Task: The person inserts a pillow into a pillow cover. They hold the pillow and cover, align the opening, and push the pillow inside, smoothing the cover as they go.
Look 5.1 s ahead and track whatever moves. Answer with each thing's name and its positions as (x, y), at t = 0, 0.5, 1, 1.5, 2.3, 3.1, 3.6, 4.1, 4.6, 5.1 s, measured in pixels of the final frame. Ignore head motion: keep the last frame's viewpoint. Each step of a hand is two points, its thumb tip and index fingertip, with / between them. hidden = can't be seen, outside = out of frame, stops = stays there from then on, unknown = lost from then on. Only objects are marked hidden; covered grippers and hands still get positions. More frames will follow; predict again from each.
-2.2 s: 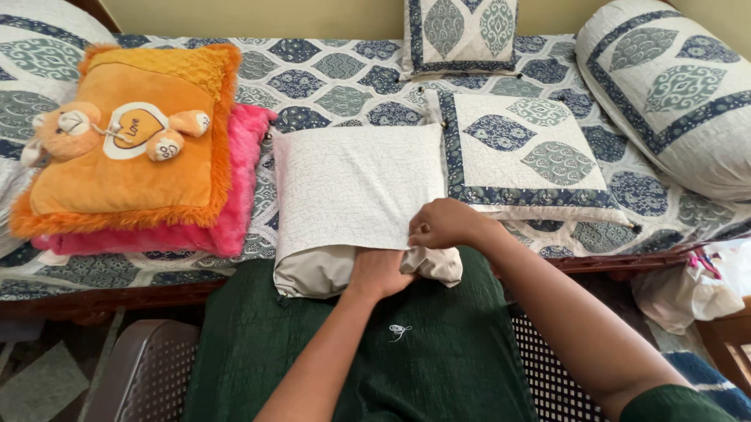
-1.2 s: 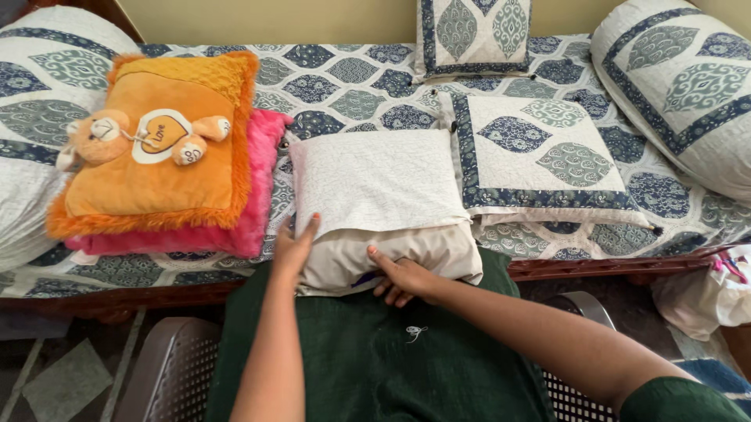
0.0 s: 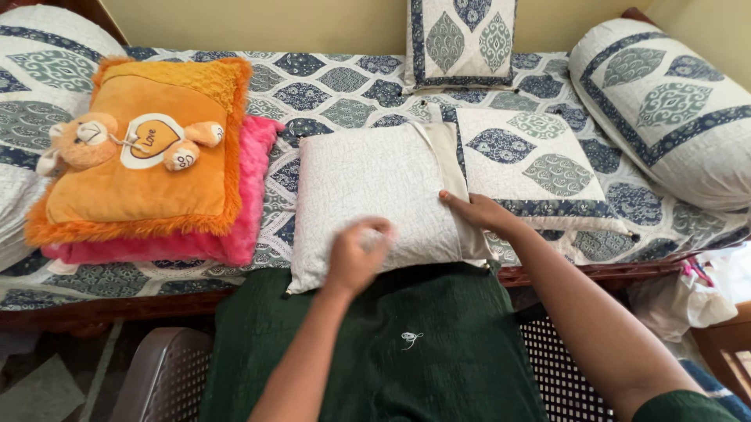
white patterned pillow cover: (373, 202) (378, 201) (382, 199) (376, 198) (369, 218) (359, 223) (336, 219) (366, 172) (355, 185) (349, 185)
beige pillow insert: (455, 188) (456, 179) (459, 170) (469, 193) (458, 215) (454, 226) (434, 231) (431, 242) (428, 239) (420, 226)
left hand: (390, 240)/(388, 235) (298, 222)/(307, 234) (300, 219)/(309, 229) (282, 216)/(291, 218) (304, 221)/(287, 222) (441, 175)/(405, 167) (406, 147)/(403, 150) (459, 163)/(459, 161) (430, 205)/(421, 194) (366, 244)/(351, 245)
right hand: (443, 198)/(458, 216) (457, 179)/(466, 205) (462, 177)/(464, 202) (476, 165)/(482, 192) (435, 189)/(467, 178) (433, 200)/(449, 193) (445, 176)/(448, 190) (438, 196)/(440, 191) (423, 215)/(442, 215) (393, 258)/(414, 288)

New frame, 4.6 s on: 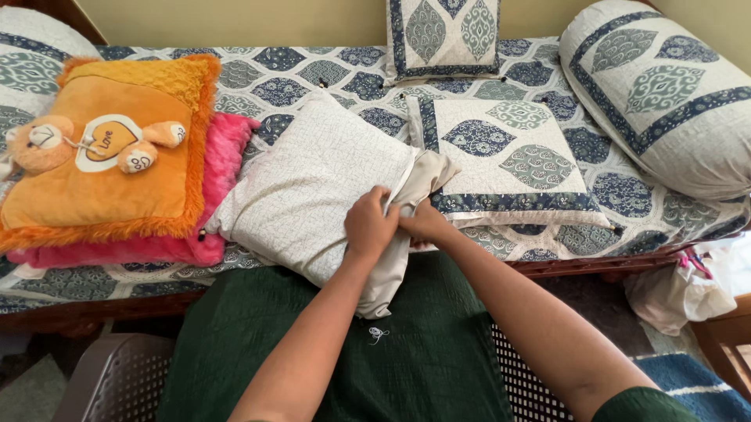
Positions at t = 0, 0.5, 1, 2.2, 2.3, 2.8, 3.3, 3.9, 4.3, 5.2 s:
white patterned pillow cover: (319, 188) (309, 188) (301, 203) (301, 209) (301, 210) (307, 215) (361, 261) (368, 266) stops
beige pillow insert: (397, 240) (384, 227) (395, 202) (402, 199) (403, 199) (392, 230) (439, 192) (427, 182) stops
left hand: (394, 205)/(386, 194) (326, 248)/(311, 249) (374, 276)/(361, 281) (379, 310)/(365, 327) (381, 307)/(369, 326) (248, 221)/(215, 221) (276, 247)/(275, 280) (271, 223)/(276, 239) (270, 219)/(270, 223) (270, 220)/(270, 221)
right hand: (392, 215)/(414, 214) (356, 262)/(384, 291) (368, 256)/(379, 266) (366, 228)/(383, 228) (368, 226)/(386, 226) (379, 199)/(410, 195) (423, 193)/(447, 202) (430, 176)/(442, 187) stops

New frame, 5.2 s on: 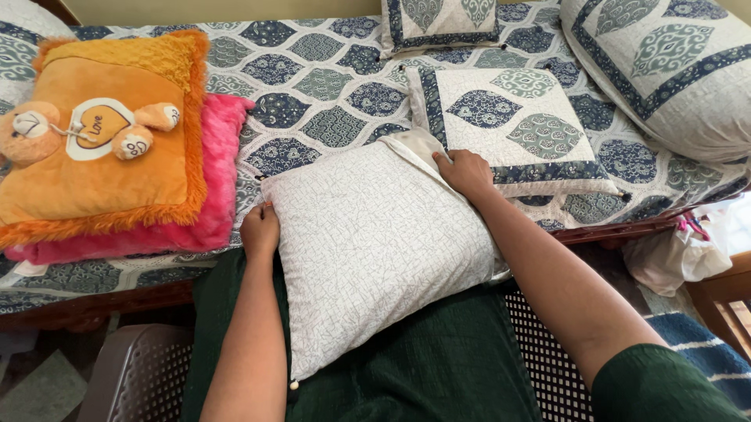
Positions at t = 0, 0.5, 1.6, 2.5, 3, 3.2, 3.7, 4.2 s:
white patterned pillow cover: (373, 246) (369, 248) (369, 249) (358, 237) (357, 238) (364, 238) (369, 235) (363, 229)
beige pillow insert: (425, 158) (421, 152) (422, 153) (458, 179) (444, 180) (443, 181) (441, 191) (436, 198)
left hand: (268, 204)/(268, 205) (269, 206)/(267, 208) (266, 190)/(271, 197) (228, 184)/(229, 180) (269, 147)/(275, 146) (349, 147)/(345, 150) (367, 137)/(356, 137) (367, 115)/(365, 127)
right hand: (436, 155)/(446, 164) (433, 156)/(443, 160) (429, 151)/(435, 164) (454, 136)/(465, 154) (436, 143)/(447, 144) (422, 148)/(448, 143) (410, 164)/(432, 137) (409, 166)/(425, 134)

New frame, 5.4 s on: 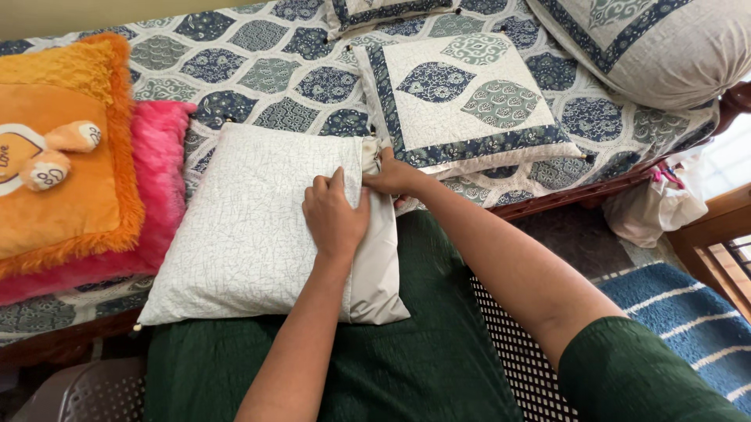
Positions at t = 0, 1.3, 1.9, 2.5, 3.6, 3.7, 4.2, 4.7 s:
white patterned pillow cover: (268, 225) (267, 223) (283, 178) (346, 99) (337, 98) (339, 100) (333, 112) (341, 109)
beige pillow insert: (378, 252) (379, 258) (393, 239) (352, 180) (335, 179) (337, 179) (320, 190) (313, 188)
left hand: (366, 193)/(340, 171) (368, 198)/(379, 193) (409, 229)/(400, 209) (318, 209)/(324, 181) (322, 222)/(344, 216) (310, 218)/(338, 207) (382, 269)/(368, 207) (403, 245)/(387, 191)
right hand: (355, 179)/(389, 152) (364, 162)/(347, 144) (352, 129)/(372, 127) (404, 134)/(408, 136) (421, 143)/(413, 182) (431, 152)/(422, 185) (417, 206)/(430, 217) (390, 227)/(426, 240)

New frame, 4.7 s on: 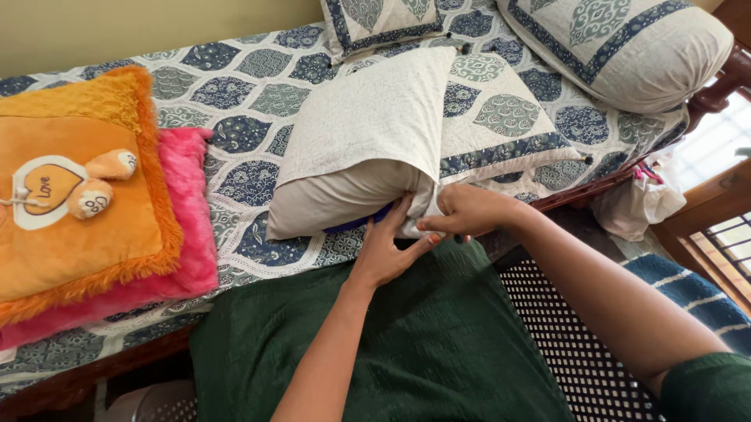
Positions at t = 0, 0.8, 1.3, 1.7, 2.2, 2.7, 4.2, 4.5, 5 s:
white patterned pillow cover: (370, 123) (366, 132) (370, 126) (368, 127) (364, 128) (302, 179) (311, 189) (311, 185) (298, 192)
beige pillow insert: (346, 197) (351, 202) (347, 199) (349, 205) (344, 203) (357, 233) (373, 231) (374, 228) (369, 223)
left hand: (436, 242)/(413, 195) (387, 247)/(352, 224) (355, 234)/(337, 221) (296, 235)/(278, 230) (278, 218)/(276, 222) (325, 292)/(325, 290) (344, 317)/(333, 336) (344, 302)/(338, 300) (342, 273)/(341, 246)
right hand: (422, 227)/(453, 237) (438, 221)/(469, 229) (388, 246)/(373, 214) (404, 213)/(395, 196) (409, 208)/(400, 191) (383, 230)/(376, 211) (376, 302)/(374, 251) (368, 289)/(375, 265) (327, 305)/(321, 273)

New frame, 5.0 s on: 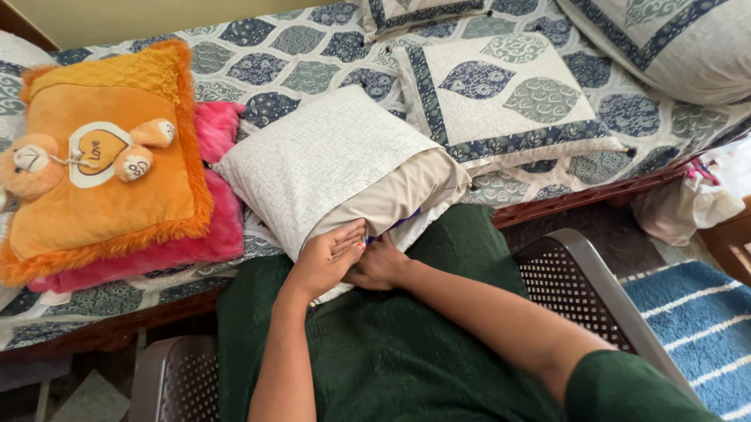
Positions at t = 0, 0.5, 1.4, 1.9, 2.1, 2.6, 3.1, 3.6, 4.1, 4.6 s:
white patterned pillow cover: (323, 166) (321, 162) (312, 163) (307, 162) (310, 162) (310, 160) (316, 168) (312, 169) (314, 177) (315, 175)
beige pillow insert: (390, 202) (385, 209) (378, 194) (373, 193) (384, 187) (368, 192) (369, 214) (347, 219) (335, 232) (363, 215)
left hand: (360, 247)/(361, 221) (329, 273)/(331, 257) (333, 243)/(313, 244) (329, 230)/(308, 229) (324, 224)/(302, 236) (277, 221)/(259, 233) (340, 240)/(311, 254) (424, 250)/(424, 221) (412, 232)/(414, 226) (356, 242)/(338, 233)
right hand: (344, 278)/(340, 248) (347, 294)/(352, 264) (356, 235)/(388, 227) (362, 223)/(380, 214) (360, 223)/(379, 220) (370, 209)/(373, 204) (426, 182)/(438, 186) (423, 193)/(421, 182) (408, 203)/(421, 222) (411, 203)/(426, 205)

